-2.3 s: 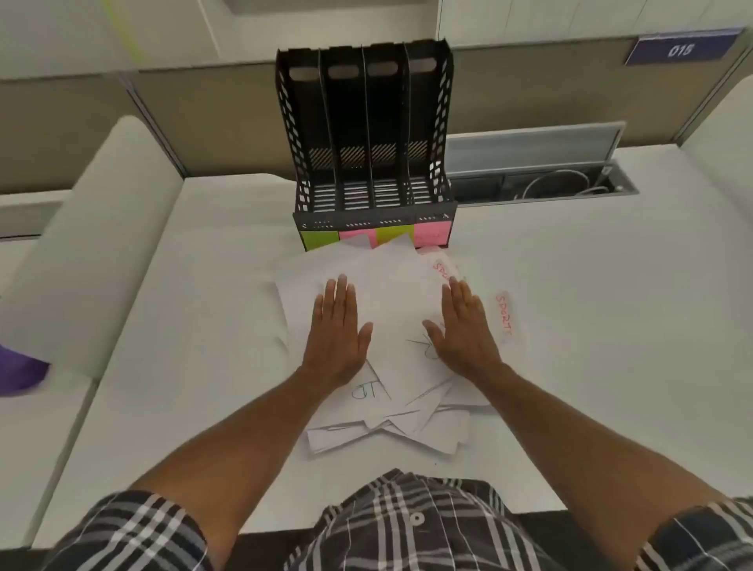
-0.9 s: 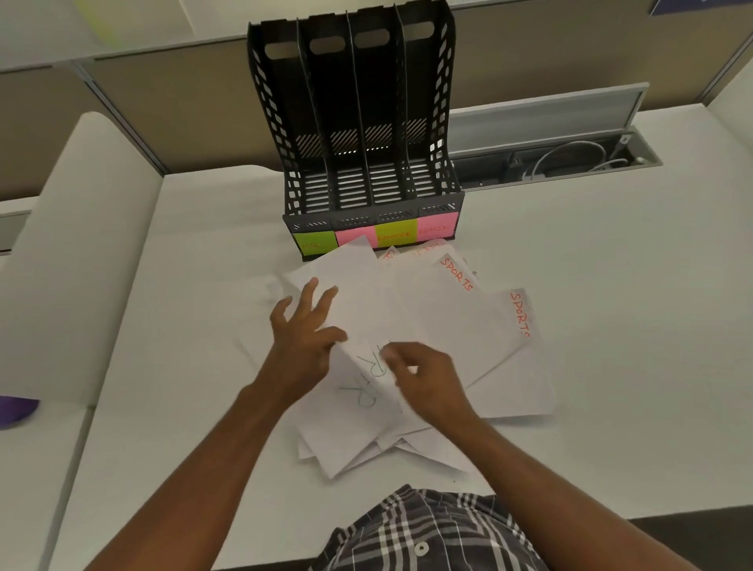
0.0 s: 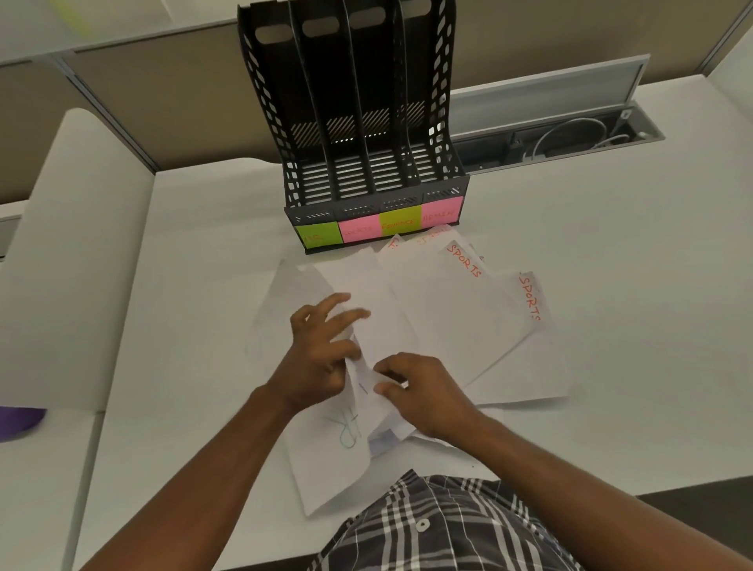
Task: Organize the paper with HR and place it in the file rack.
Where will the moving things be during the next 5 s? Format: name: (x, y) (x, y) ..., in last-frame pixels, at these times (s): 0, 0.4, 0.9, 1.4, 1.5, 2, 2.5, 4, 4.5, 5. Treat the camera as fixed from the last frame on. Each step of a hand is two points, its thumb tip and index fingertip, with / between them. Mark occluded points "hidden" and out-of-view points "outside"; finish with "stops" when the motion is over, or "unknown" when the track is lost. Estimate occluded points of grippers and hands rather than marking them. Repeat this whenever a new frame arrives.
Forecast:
white papers marked HR: (324, 400) (321, 413) (340, 402) (289, 366) (285, 364) (311, 387) (313, 395) (355, 347) (341, 343) (404, 365)
white papers marked SPORTS: (459, 308) (459, 308) (459, 308) (459, 308) (459, 308) (459, 308) (417, 325) hidden hidden (500, 253)
left hand: (342, 357)/(353, 362) (308, 355)/(323, 343) (348, 338)/(358, 340) (236, 328)/(228, 306) (233, 333)/(224, 309) (261, 344)/(265, 335) (262, 347)/(269, 331) (299, 324)/(303, 323) (320, 324)/(332, 307) (332, 310)/(350, 315)
right hand: (376, 384)/(371, 378) (419, 374)/(432, 356) (405, 335)/(388, 330) (481, 347)/(502, 326) (482, 348)/(521, 323) (500, 317)/(508, 294) (509, 314)/(510, 299) (515, 265)/(537, 267) (446, 235)/(438, 228) (392, 259)/(378, 254)

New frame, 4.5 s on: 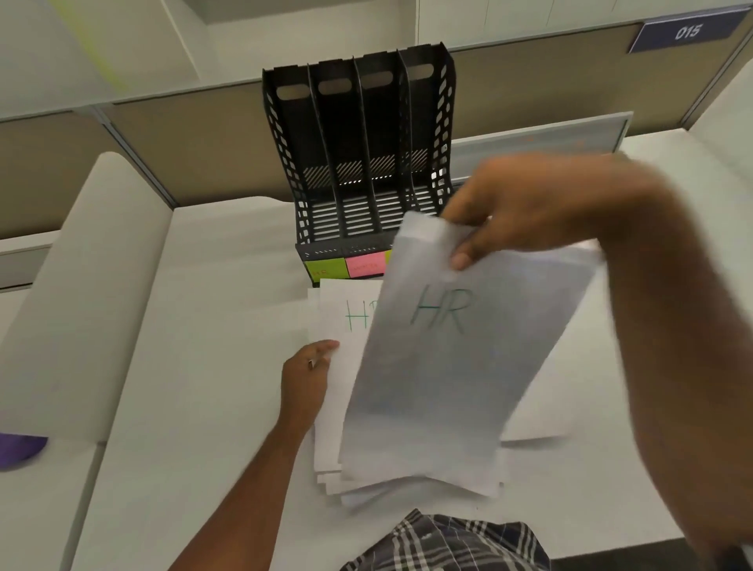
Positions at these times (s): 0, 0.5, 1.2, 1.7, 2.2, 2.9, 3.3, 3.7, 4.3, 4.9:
white papers marked HR: (347, 377) (407, 399) (408, 405) (411, 404) (411, 397) (404, 389) (409, 396) (415, 387) (415, 385) (390, 226)
left hand: (326, 357)/(338, 341) (338, 343)/(355, 348) (334, 343)/(344, 346) (333, 369)/(347, 358) (340, 355)/(317, 316) (332, 358)/(337, 335) (328, 348)/(291, 310) (339, 341)/(324, 310) (352, 358)/(344, 336) (347, 279)/(337, 257)
right hand: (448, 277)/(441, 271) (397, 295)/(383, 290) (458, 351)/(463, 363) (461, 356)/(466, 343) (451, 330)/(451, 310) (465, 350)/(459, 348) (453, 344)/(460, 316) (448, 323)/(449, 303) (449, 319)/(455, 296) (449, 269)/(468, 241)

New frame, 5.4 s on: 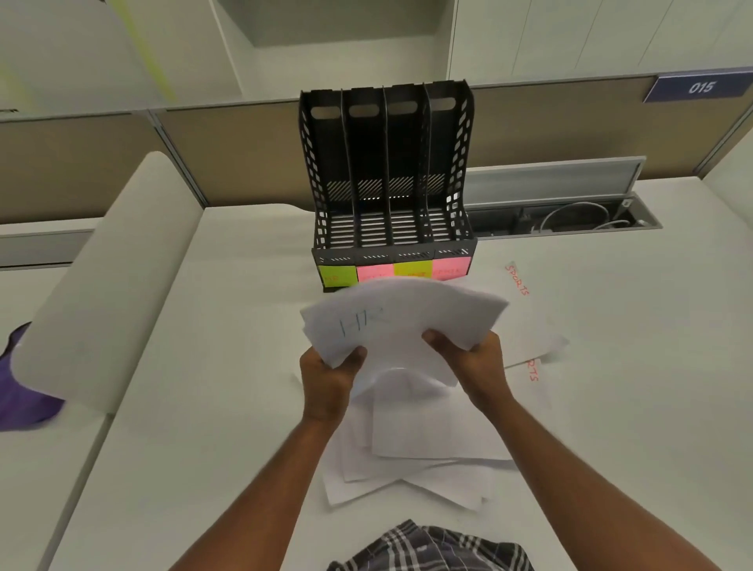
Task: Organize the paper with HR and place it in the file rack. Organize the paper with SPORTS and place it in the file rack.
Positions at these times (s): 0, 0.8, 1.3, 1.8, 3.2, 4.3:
white papers marked HR: (402, 330) (364, 262) (328, 134) (333, 181) (325, 196) (325, 196)
white papers marked SPORTS: (518, 324) (518, 324) (518, 324) (518, 324) (402, 380) (411, 400)
left hand: (366, 352)/(350, 325) (324, 233)/(325, 220) (326, 119)/(338, 129) (330, 190)/(343, 197) (335, 396)/(352, 391) (403, 430)/(394, 411)
right hand: (426, 334)/(436, 315) (392, 291)/(402, 288) (343, 176)/(344, 181) (351, 234)/(347, 246) (417, 464)/(391, 442) (461, 400)/(456, 403)

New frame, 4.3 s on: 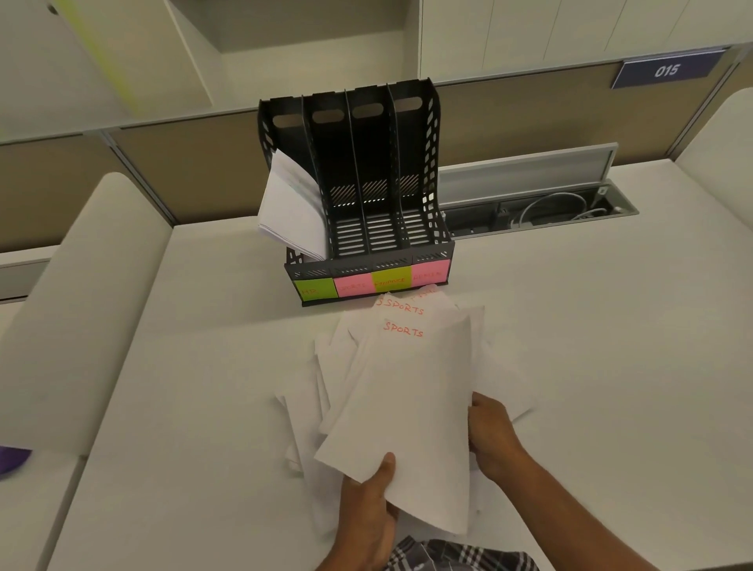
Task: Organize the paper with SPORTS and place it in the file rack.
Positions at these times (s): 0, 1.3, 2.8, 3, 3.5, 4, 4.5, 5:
white papers marked SPORTS: (400, 412) (402, 407) (402, 423) (400, 427) (407, 427) (404, 425) (397, 406) (382, 246)
left hand: (390, 449)/(381, 429) (319, 366)/(351, 368) (324, 369)/(341, 363) (332, 370)/(342, 363) (328, 366)/(336, 357) (347, 382)/(349, 366) (349, 400)/(342, 377) (341, 313)/(296, 281)
right hand: (450, 410)/(444, 413) (472, 402)/(465, 391) (466, 409)/(461, 399) (459, 406)/(456, 390) (461, 404)/(461, 414) (447, 396)/(451, 406) (439, 379)/(434, 379) (432, 301)/(434, 290)

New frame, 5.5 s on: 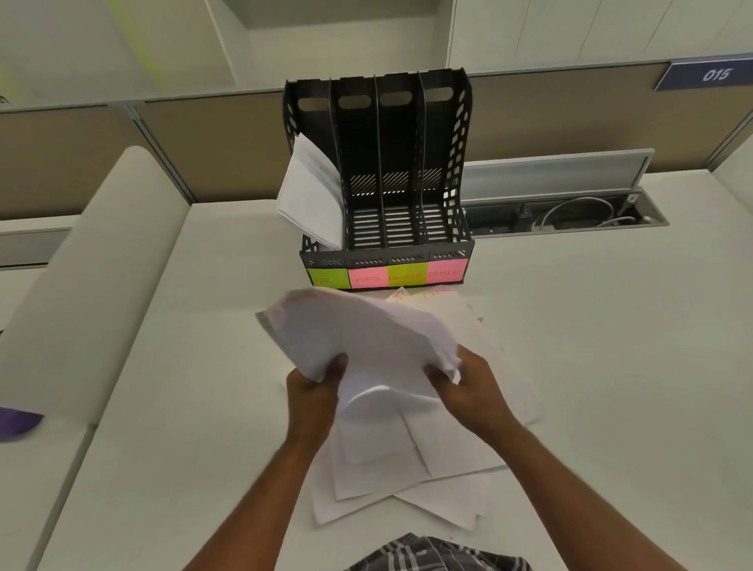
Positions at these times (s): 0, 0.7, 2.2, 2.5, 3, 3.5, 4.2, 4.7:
white papers marked SPORTS: (376, 344) (352, 383) (375, 404) (373, 402) (404, 399) (395, 419) (405, 262) (408, 327)
left hand: (342, 359)/(345, 355) (324, 401)/(323, 394) (337, 403)/(333, 385) (340, 404)/(335, 380) (336, 375)/(346, 372) (349, 382)/(348, 368) (373, 314)/(338, 277) (380, 350)/(358, 326)
right hand: (425, 369)/(416, 346) (499, 373)/(508, 356) (517, 368)/(511, 367) (547, 289)/(540, 284) (467, 261)/(457, 259) (424, 324)/(431, 307) (432, 309)/(439, 294) (424, 340)/(433, 330)

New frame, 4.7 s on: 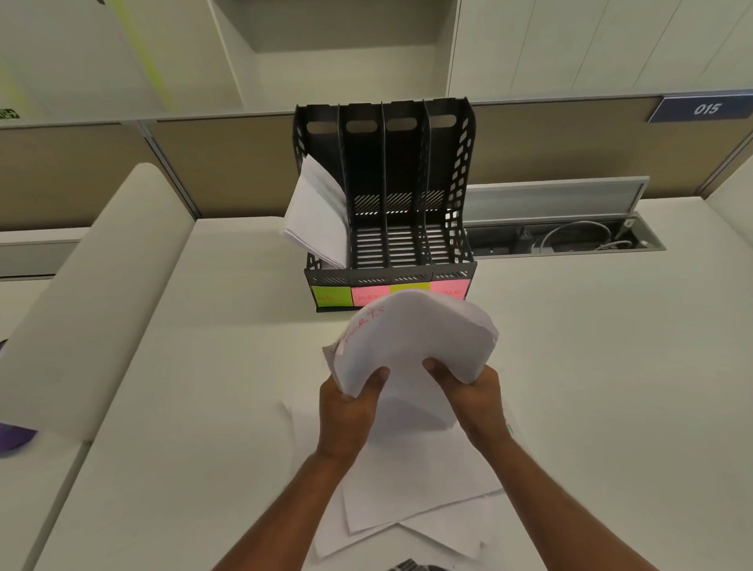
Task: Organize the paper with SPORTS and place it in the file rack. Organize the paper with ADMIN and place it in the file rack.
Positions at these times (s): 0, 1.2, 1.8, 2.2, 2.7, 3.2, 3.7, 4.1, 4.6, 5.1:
white papers marked SPORTS: (412, 347) (364, 129) (369, 203) (374, 199) (359, 214) stops
white papers marked ADMIN: (412, 471) (412, 471) (412, 471) (412, 471) (412, 471) (420, 436) (419, 443) (398, 392) (399, 386) (365, 436)
left hand: (385, 370)/(362, 346) (380, 142)/(386, 146) (353, 204)/(359, 197) (359, 204)/(366, 197) (332, 293)/(340, 283) (380, 395)/(370, 360) (377, 394)/(372, 406) (345, 387)/(344, 377) (336, 383)/(340, 377) (325, 409)/(330, 394)
right hand: (428, 361)/(437, 351) (393, 182)/(406, 150) (370, 254)/(375, 222) (391, 239)/(382, 222) (445, 289)/(431, 284) (476, 418)/(497, 392) (483, 383)/(485, 356) (480, 371)/(482, 363) (472, 368)/(461, 369) (494, 367)/(493, 364)

